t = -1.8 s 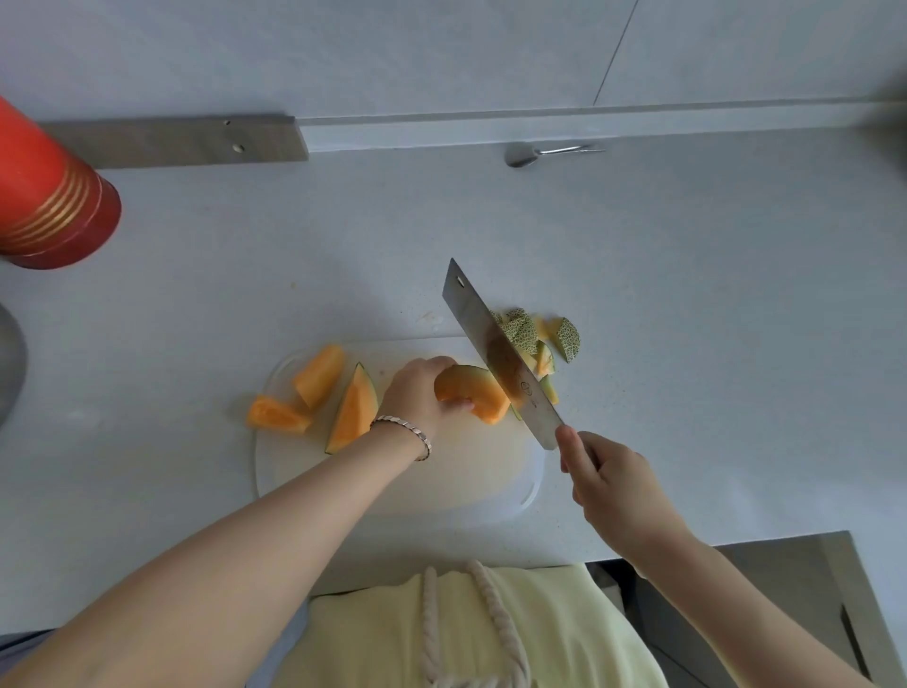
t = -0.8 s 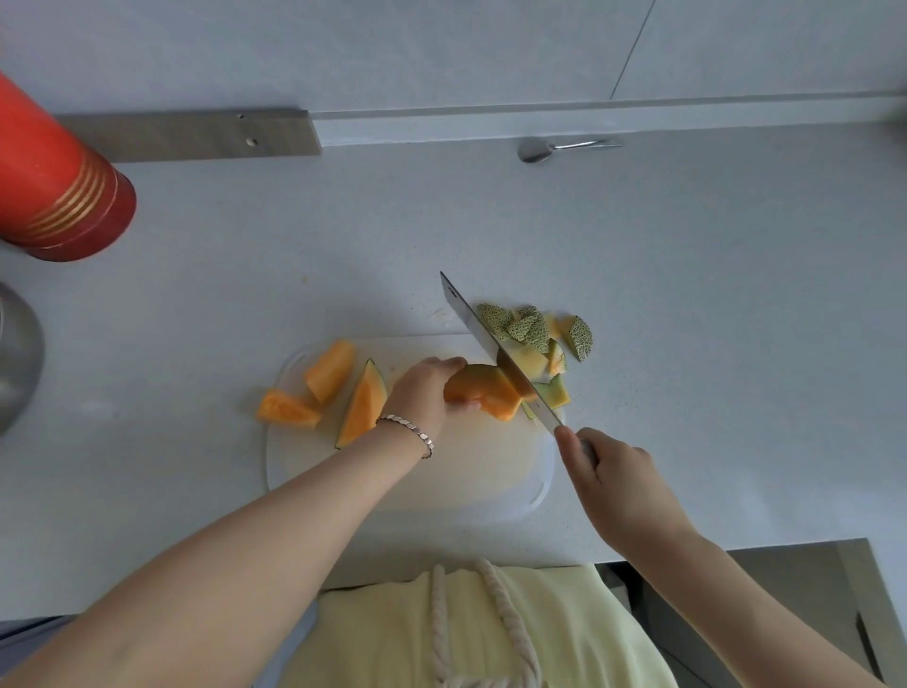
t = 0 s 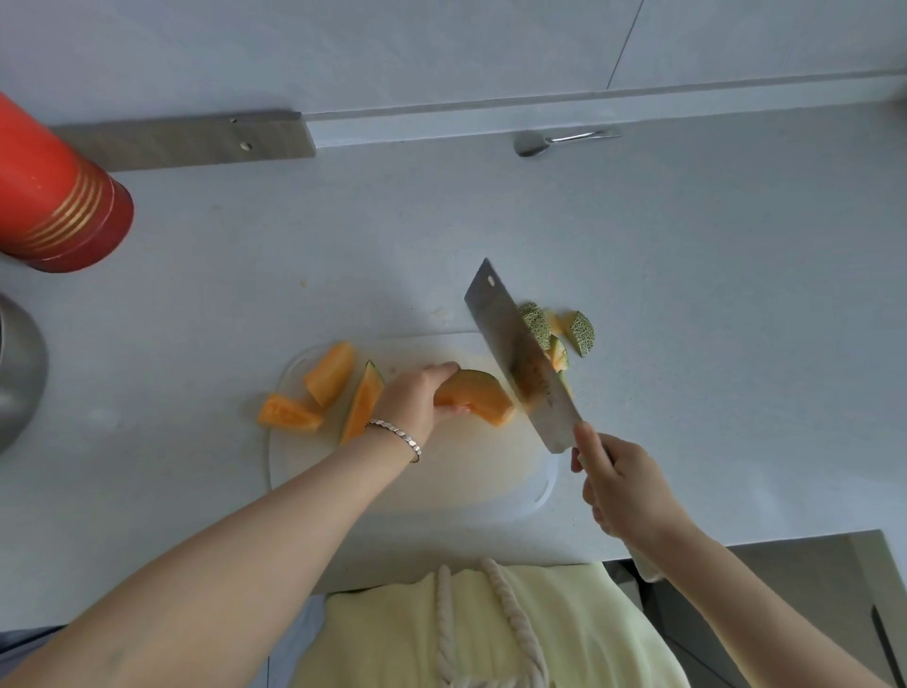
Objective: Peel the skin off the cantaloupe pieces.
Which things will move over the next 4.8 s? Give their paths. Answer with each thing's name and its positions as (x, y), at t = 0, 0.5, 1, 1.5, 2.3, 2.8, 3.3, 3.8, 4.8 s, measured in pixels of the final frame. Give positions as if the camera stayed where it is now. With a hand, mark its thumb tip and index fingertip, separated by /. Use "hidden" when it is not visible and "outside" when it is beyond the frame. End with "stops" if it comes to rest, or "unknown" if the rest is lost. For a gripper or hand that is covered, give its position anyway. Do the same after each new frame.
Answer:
steel cleaver: (533, 372) (508, 370) (534, 378) (519, 370) (537, 352) (506, 350) (508, 354) (509, 350) (525, 344)
right hand: (572, 422)/(580, 477) (548, 427)/(582, 479) (569, 431)/(577, 484) (557, 422)/(570, 474) (558, 390)/(555, 439) (560, 401)/(585, 441) (559, 406)/(583, 444) (552, 396)/(566, 443) (555, 387)/(561, 437)

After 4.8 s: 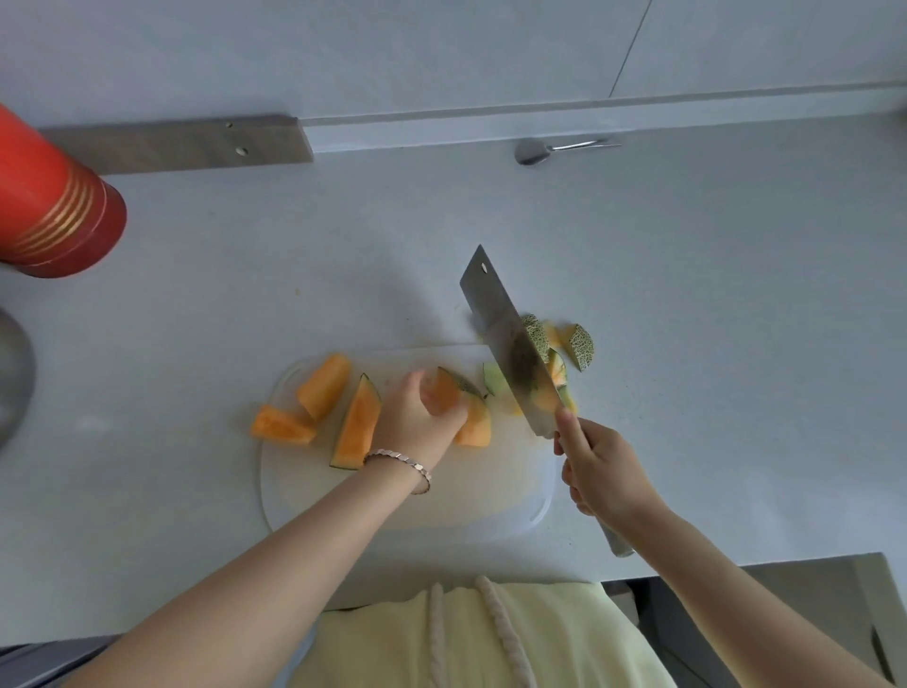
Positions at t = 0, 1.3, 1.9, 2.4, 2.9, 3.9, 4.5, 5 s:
steel cleaver: (523, 360) (475, 382) (490, 385) (452, 378) (494, 377) (547, 415) (547, 372) (501, 378)
curved cantaloupe piece: (459, 406) (460, 402) (462, 401) (444, 389) (450, 383) hidden (453, 387) (443, 385)
left hand: (459, 406)/(441, 379) (476, 410)/(454, 422) (478, 406)/(462, 414) (456, 401)/(451, 404) (472, 395)/(451, 405) (557, 355)/(561, 299) (420, 248)/(430, 227) (467, 401)/(448, 411)
right hand: (553, 406)/(559, 457) (504, 432)/(529, 480) (525, 437)/(544, 490) (476, 434)/(499, 476) (521, 425)/(537, 473) (593, 427)/(628, 459) (595, 421)/(624, 456) (550, 435)/(580, 475)

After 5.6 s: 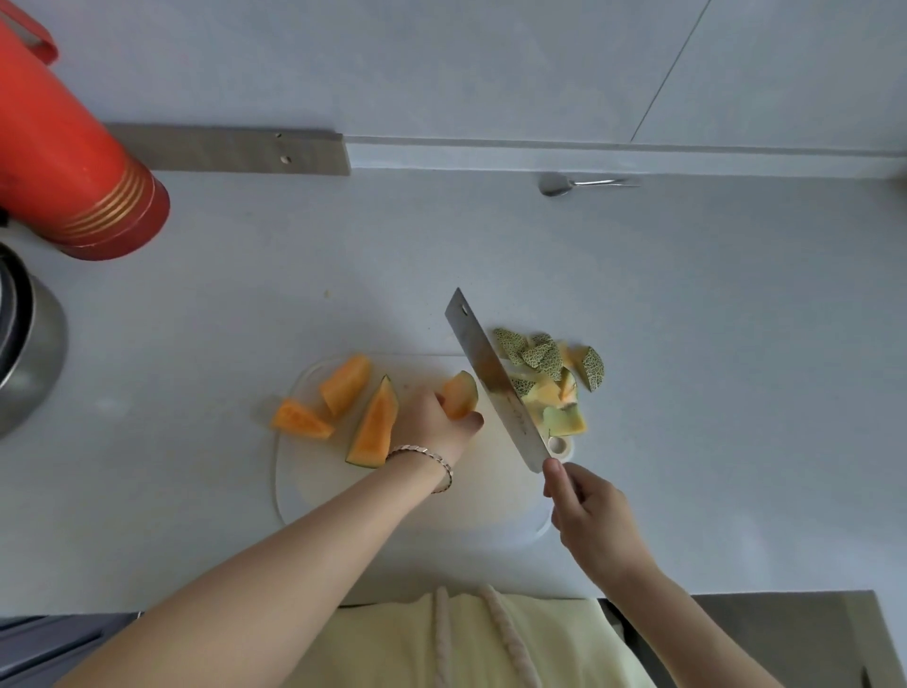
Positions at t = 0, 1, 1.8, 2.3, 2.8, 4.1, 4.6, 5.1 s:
steel cleaver: (507, 399) (503, 393) (480, 373) (503, 388) (476, 371) (479, 375) (495, 384) (484, 375)
curved cantaloupe piece: (456, 396) (475, 399) (456, 384) (460, 387) (449, 395) (473, 404) (468, 402) (459, 405)
left hand: (473, 416)/(454, 419) (488, 416)/(462, 397) (464, 398)/(453, 387) (475, 384)/(455, 388) (445, 379)/(436, 393) (485, 383)/(465, 402) (479, 389)/(461, 407) (464, 415)/(455, 393)
right hand: (542, 458)/(561, 504) (527, 444)/(542, 497) (500, 392)/(513, 442) (525, 413)/(537, 464) (501, 407)/(520, 456) (508, 430)/(533, 480) (518, 417)/(541, 468) (506, 406)/(525, 455)

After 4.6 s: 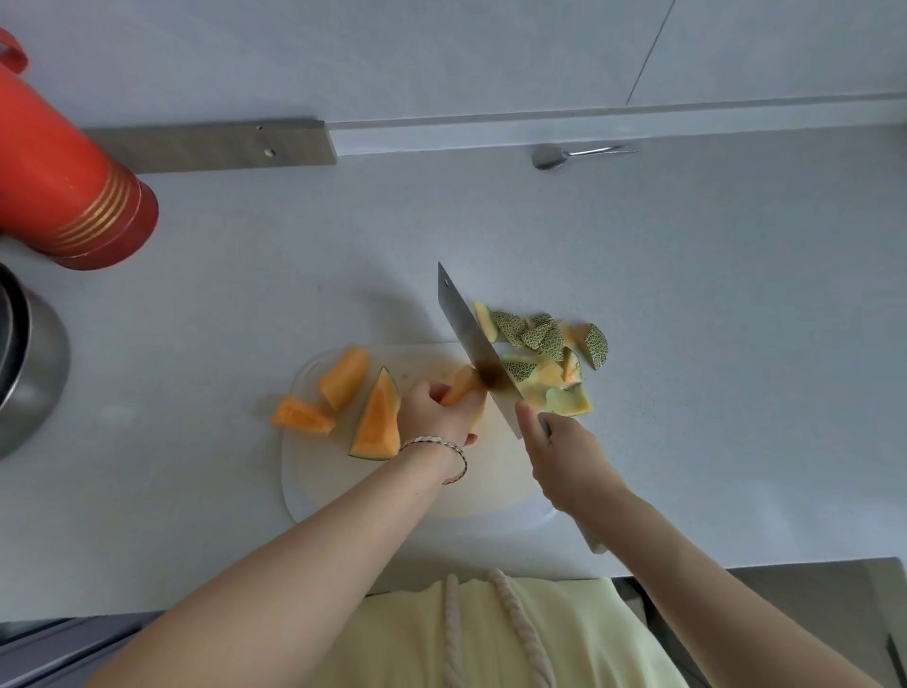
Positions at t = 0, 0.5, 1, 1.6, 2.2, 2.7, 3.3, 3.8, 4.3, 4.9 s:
steel cleaver: (492, 369) (480, 360) (515, 366) (480, 356) (471, 335) (553, 326) (506, 367) (499, 401) (485, 389) (530, 353)
curved cantaloupe piece: (465, 389) (457, 392) (472, 397) (471, 392) (459, 381) (465, 394) (487, 399) (475, 403) stops
left hand: (477, 375)/(460, 394) (464, 402)/(454, 379) (471, 409)/(464, 383) (476, 400)/(470, 387) (463, 391)/(450, 371) (474, 402)/(452, 403) (514, 425)/(451, 352) (500, 413)/(472, 384) (499, 415)/(474, 380) (496, 421)/(464, 372)
right hand: (517, 401)/(543, 452) (505, 390)/(526, 439) (537, 401)/(537, 453) (500, 413)/(518, 463) (492, 375)/(504, 426) (572, 368)/(569, 418) (543, 420)/(584, 461) (544, 457)/(582, 494) (531, 434)/(577, 477) (556, 394)/(561, 443)

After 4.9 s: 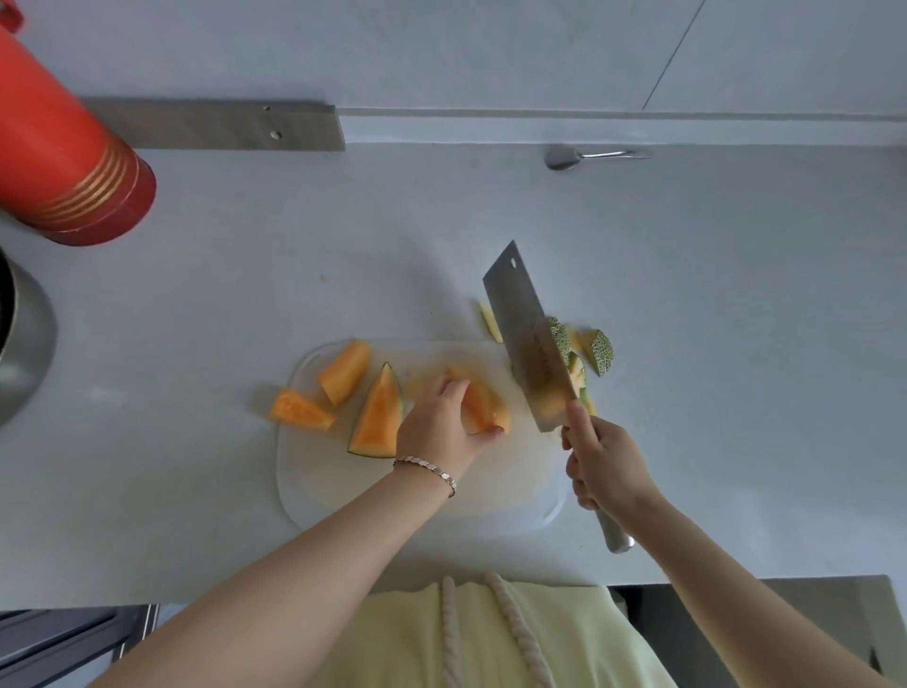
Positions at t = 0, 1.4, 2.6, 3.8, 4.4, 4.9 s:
steel cleaver: (539, 357) (535, 356) (570, 375) (487, 410) (527, 377) (485, 399)
curved cantaloupe piece: (480, 403) (480, 399) (457, 377) (468, 414) (473, 405) (467, 401)
left hand: (499, 425)/(468, 373) (497, 419)/(468, 371) (471, 395)/(452, 390) (468, 398)/(462, 396) (468, 388)/(448, 387) (464, 388)/(462, 392)
right hand: (564, 400)/(567, 450) (559, 398)/(558, 446) (603, 426)/(612, 483) (527, 468)/(564, 515) (559, 427)/(575, 478) (513, 453)/(541, 495)

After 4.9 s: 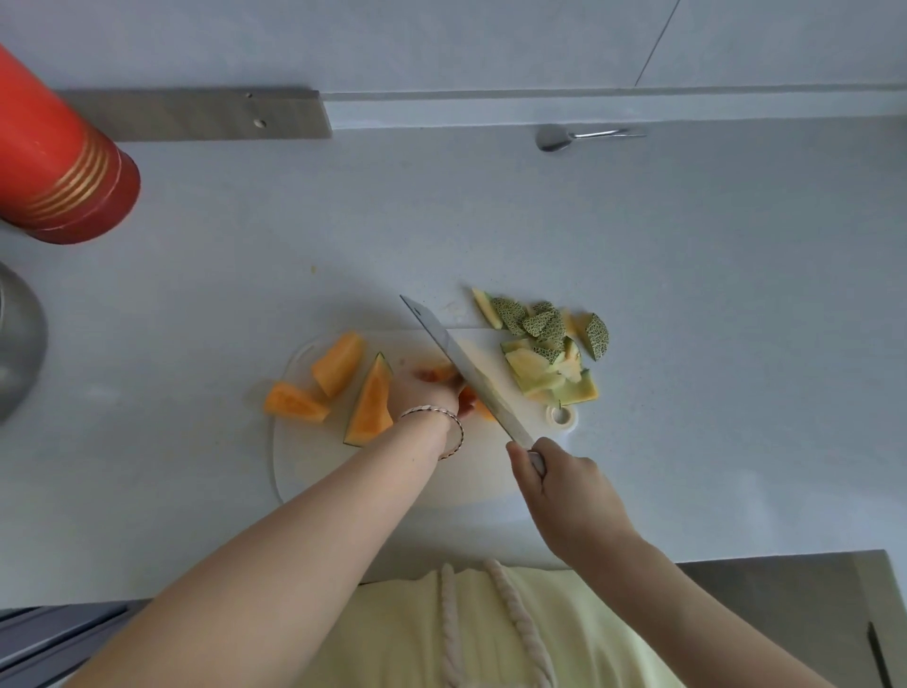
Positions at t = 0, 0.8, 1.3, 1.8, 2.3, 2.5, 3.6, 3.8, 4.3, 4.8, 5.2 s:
steel cleaver: (479, 386) (513, 373) (512, 374) (508, 371) (490, 373) (490, 367) (576, 365) (597, 369) (595, 381) (596, 372) (572, 334)
curved cantaloupe piece: (462, 389) (475, 380) (478, 379) (481, 381) (471, 378) (473, 377) hidden hidden (443, 370) (443, 370) (455, 375)
left hand: (459, 376)/(456, 379) (471, 367)/(461, 374) (470, 370)/(461, 379) (476, 360)/(465, 355) (477, 357)/(463, 361) (479, 359)/(463, 360) (587, 385)/(594, 314) (599, 396)/(607, 336) (562, 305)/(570, 263) (444, 241)/(452, 233) (445, 368)/(461, 349)
right hand: (508, 439)/(537, 480) (549, 439)/(584, 488) (544, 440)/(577, 491) (540, 438)/(571, 490) (514, 425)/(538, 473) (516, 416)/(543, 464) (592, 392)/(630, 397) (612, 400)/(641, 392) (661, 405)/(690, 439) (645, 417)/(692, 439) (612, 392)/(638, 444)

